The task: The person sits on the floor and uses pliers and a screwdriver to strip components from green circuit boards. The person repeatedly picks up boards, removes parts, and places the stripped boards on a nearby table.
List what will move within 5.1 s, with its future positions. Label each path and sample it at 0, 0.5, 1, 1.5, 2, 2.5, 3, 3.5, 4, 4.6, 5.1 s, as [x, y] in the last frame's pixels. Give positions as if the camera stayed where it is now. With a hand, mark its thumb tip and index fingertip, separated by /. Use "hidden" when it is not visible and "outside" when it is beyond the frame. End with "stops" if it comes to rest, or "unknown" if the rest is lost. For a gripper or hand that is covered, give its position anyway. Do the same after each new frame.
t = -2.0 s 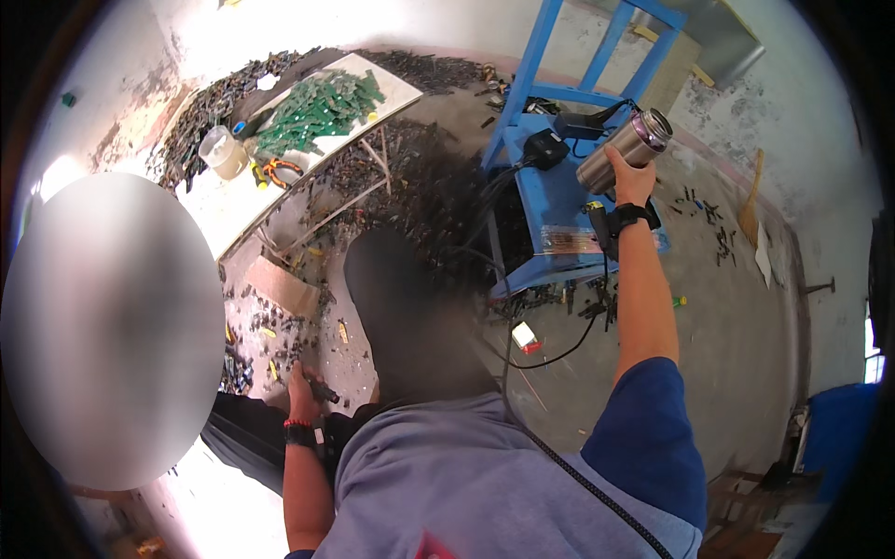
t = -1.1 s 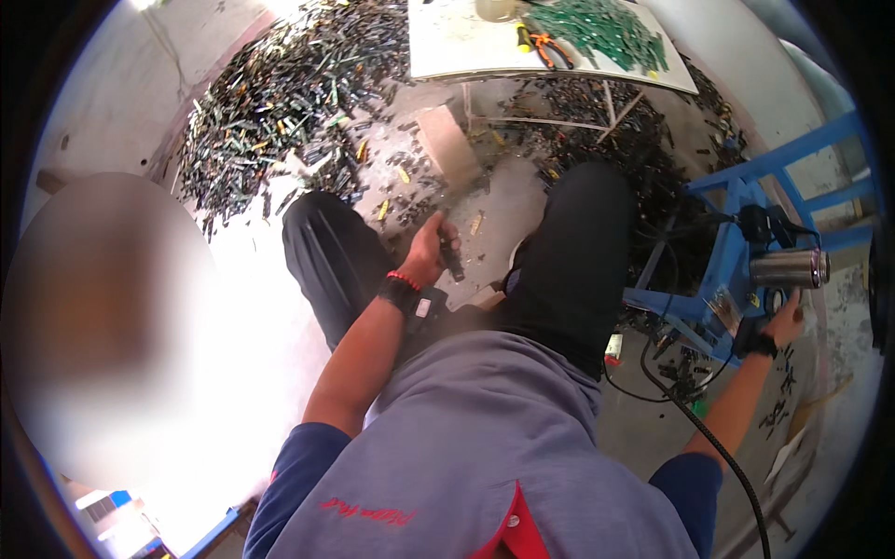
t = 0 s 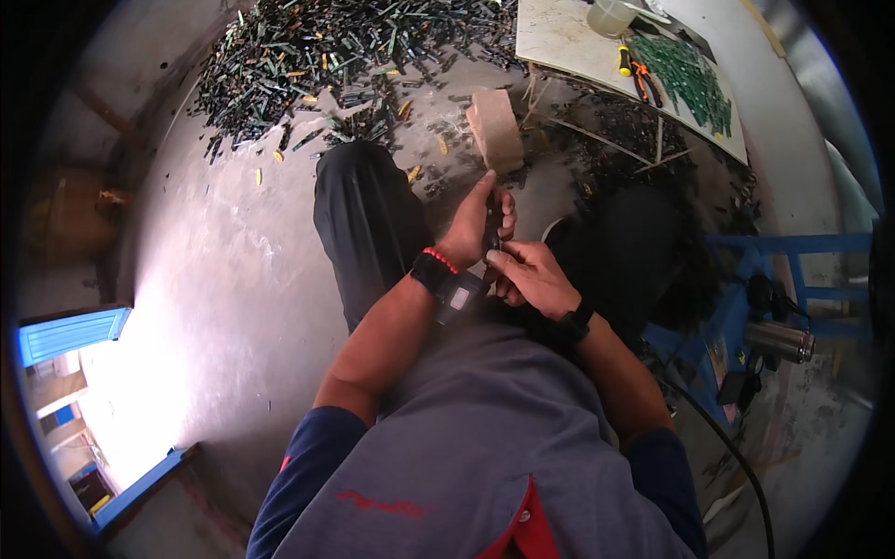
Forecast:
orange and black needle-nose pliers: [640, 74] [640, 74] [640, 74] [636, 74] [679, 107] [531, 276] [522, 268] [530, 262] [524, 270] [532, 263] [540, 252]
narrow dark circuit board strips: [492, 225] [511, 222] [500, 217] [476, 217] [480, 215] [491, 212] [497, 209] [509, 203] [512, 210] [509, 214] [507, 205]
left hand: [489, 174]/[503, 210] [505, 179]/[519, 210] [499, 183]/[507, 218] [469, 185]/[482, 220] [474, 175]/[486, 207] [489, 171]/[500, 201] [498, 177]/[503, 204] [497, 185]/[517, 204] [505, 191]/[518, 223] [502, 200]/[514, 227] [493, 196]/[503, 221]
right hand: [495, 257]/[493, 273] [512, 242]/[500, 255] [623, 147]/[625, 147] [625, 90]/[648, 83] [694, 124]/[664, 113] [546, 312]/[519, 298] [532, 295]/[510, 288] [538, 286]/[517, 282] [531, 276]/[506, 292] [529, 279]/[517, 286] [534, 270]/[535, 276]

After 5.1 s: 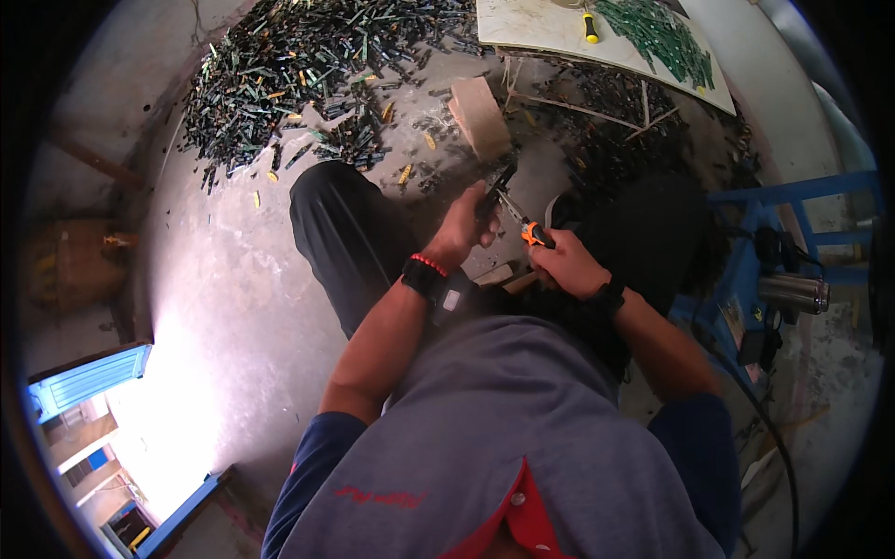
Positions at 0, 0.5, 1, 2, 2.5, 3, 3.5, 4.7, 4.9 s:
orange and black needle-nose pliers: [533, 232] [532, 222] [527, 244] [522, 236] [525, 230] [529, 225] [536, 217] [516, 235] [499, 241]
narrow dark circuit board strips: [495, 190] [489, 198] [493, 200] [503, 181] [497, 183] [505, 174] [502, 173] [475, 202] [464, 194]
left hand: [479, 183]/[494, 206] [479, 194]/[492, 221] [473, 183]/[479, 205] [501, 182]/[491, 188] [481, 171]/[490, 197] [487, 179]/[488, 210] [483, 175]/[486, 209] [468, 180]/[474, 208] [469, 176]/[470, 193]
right hand: [530, 251]/[533, 257] [545, 234]/[553, 224] [528, 254]/[521, 265] [515, 247]/[511, 261] [523, 247]/[529, 259] [529, 243]/[538, 243] [544, 233]/[553, 228] [516, 260]/[523, 250] [503, 249]/[493, 265]

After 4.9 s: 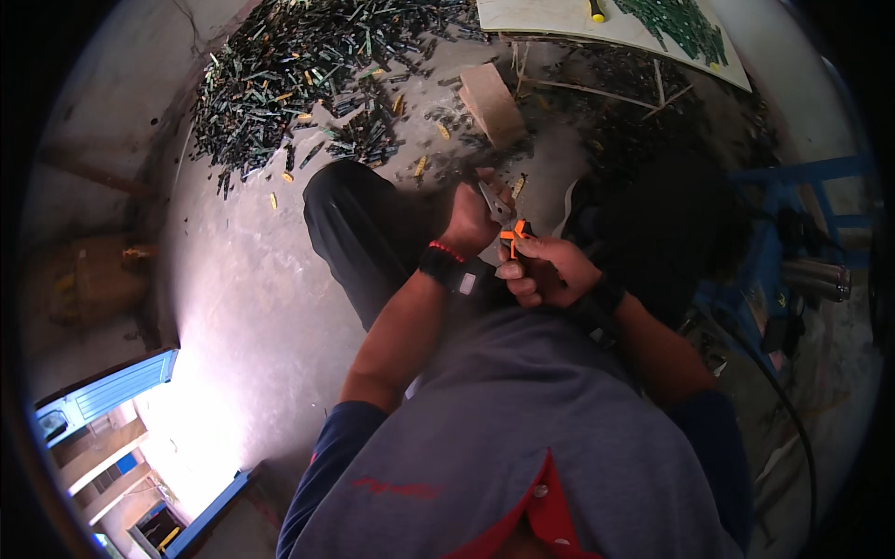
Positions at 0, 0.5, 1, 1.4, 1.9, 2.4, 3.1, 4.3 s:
orange and black needle-nose pliers: [515, 233] [526, 235] [559, 213] [556, 205] [529, 223] [535, 210] [545, 203] [541, 202]
narrow dark circuit board strips: [478, 186] [475, 184] [500, 190] [505, 181] [498, 172] [495, 177] stops
left hand: [481, 167]/[484, 185] [489, 170]/[491, 192] [495, 182]/[509, 184] [494, 172]/[505, 203] stops
right hand: [520, 241]/[510, 258] [529, 256]/[526, 263] [576, 230]/[581, 214] [572, 222]/[576, 206] [532, 242]/[520, 247] [533, 235]/[535, 233] [561, 220]/[569, 203] [549, 221]/[562, 205]

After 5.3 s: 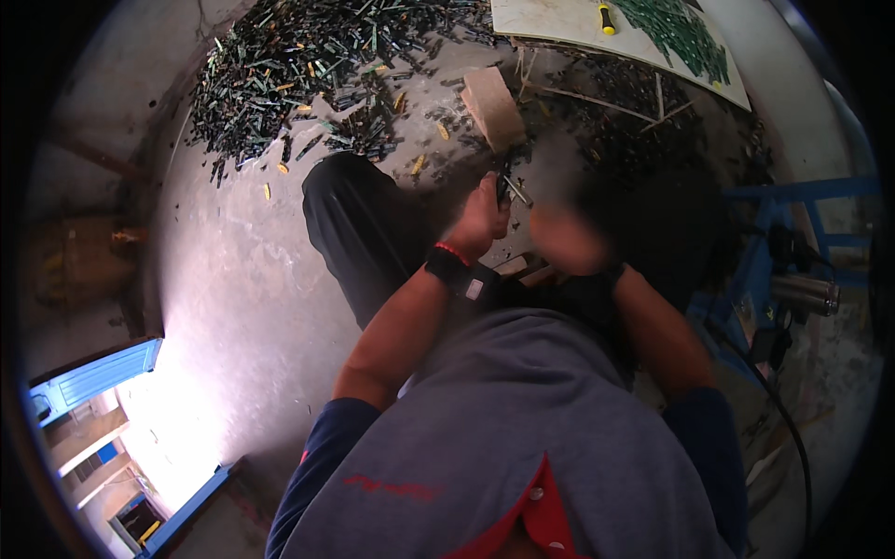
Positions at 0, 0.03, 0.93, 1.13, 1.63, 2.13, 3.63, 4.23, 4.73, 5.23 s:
orange and black needle-nose pliers: [540, 212] [541, 212] [544, 203] [507, 219] [528, 215] [548, 198] [509, 222] [509, 220] [513, 230] [516, 225]
narrow dark circuit board strips: [502, 183] [503, 183] [500, 178] [493, 170] [500, 179] [500, 179] [486, 169] [486, 167] [491, 178] [493, 174]
left hand: [489, 177]/[510, 200] [490, 180]/[510, 200] [495, 185]/[504, 191] [495, 181]/[494, 180] [506, 200]/[497, 185] [505, 198]/[495, 191] [493, 203]/[484, 192] [471, 180]/[489, 196] [496, 206]/[487, 199] [496, 196]/[490, 190]
right hand: [530, 239]/[529, 242] [538, 235]/[538, 232] [547, 225]/[551, 215] [515, 242]/[508, 247] [527, 243]/[527, 245] [551, 215]/[558, 209] [515, 236]/[513, 239] [515, 240]/[515, 242] [519, 241]/[522, 247] [523, 239]/[516, 248]

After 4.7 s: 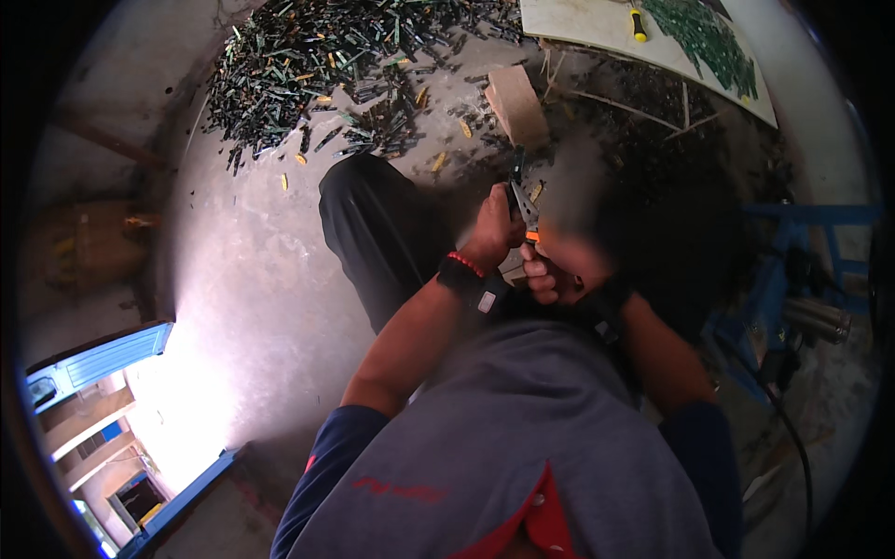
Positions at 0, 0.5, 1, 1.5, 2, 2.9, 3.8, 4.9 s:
orange and black needle-nose pliers: [534, 236] [538, 232] [558, 224] [568, 210] [538, 235] [537, 229] [562, 222] [573, 227]
left hand: [518, 210]/[509, 201] [519, 200]/[513, 193] [517, 187]/[520, 201] [516, 184]/[519, 211] [508, 181]/[519, 204] [504, 175]/[516, 201] [516, 185]/[527, 206] [518, 169]/[533, 214]
right hand: [540, 248]/[542, 254] [544, 247]/[537, 255] [555, 239]/[559, 234] [576, 222]/[578, 221] [542, 251]/[535, 256] [539, 244]/[531, 255] [556, 243]/[557, 241] [577, 247]/[586, 246]

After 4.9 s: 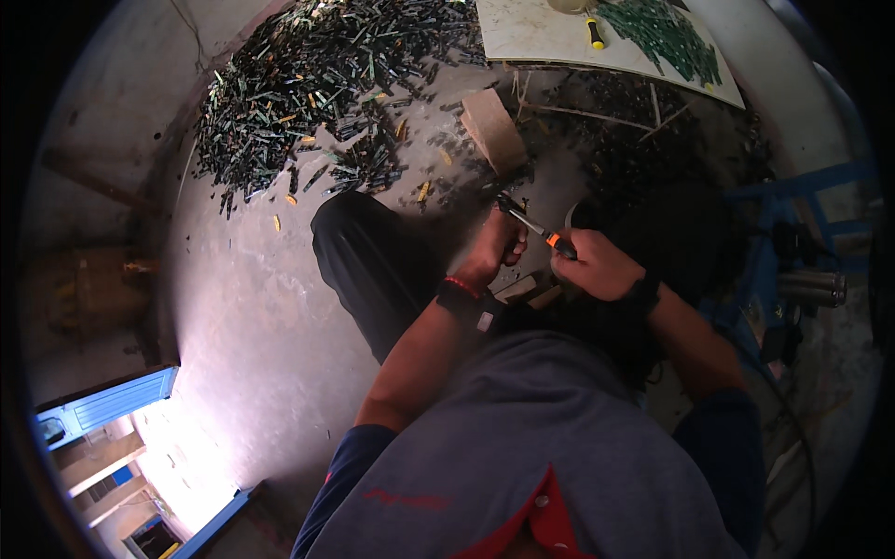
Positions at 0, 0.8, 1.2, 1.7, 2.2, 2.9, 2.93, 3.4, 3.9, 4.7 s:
orange and black needle-nose pliers: [554, 240] [558, 248] [533, 268] [557, 233] [550, 239] [552, 241] [555, 239] [525, 253] [548, 233] [522, 246]
left hand: [496, 192]/[515, 233] [495, 208]/[497, 232] [488, 199]/[495, 222] [491, 196]/[515, 223] [495, 202]/[498, 231] [498, 199]/[506, 227] [499, 199]/[507, 229] [492, 197]/[504, 222] [500, 208]/[509, 225] [486, 202]/[505, 218]
right hand: [560, 260]/[568, 257] [570, 267]/[574, 260] [537, 286]/[537, 292] [564, 250]/[573, 241] [556, 259]/[560, 256] [551, 263]/[551, 255] [558, 258]/[561, 248] [531, 262]/[520, 268] [547, 258]/[550, 255] [529, 265]/[520, 271]

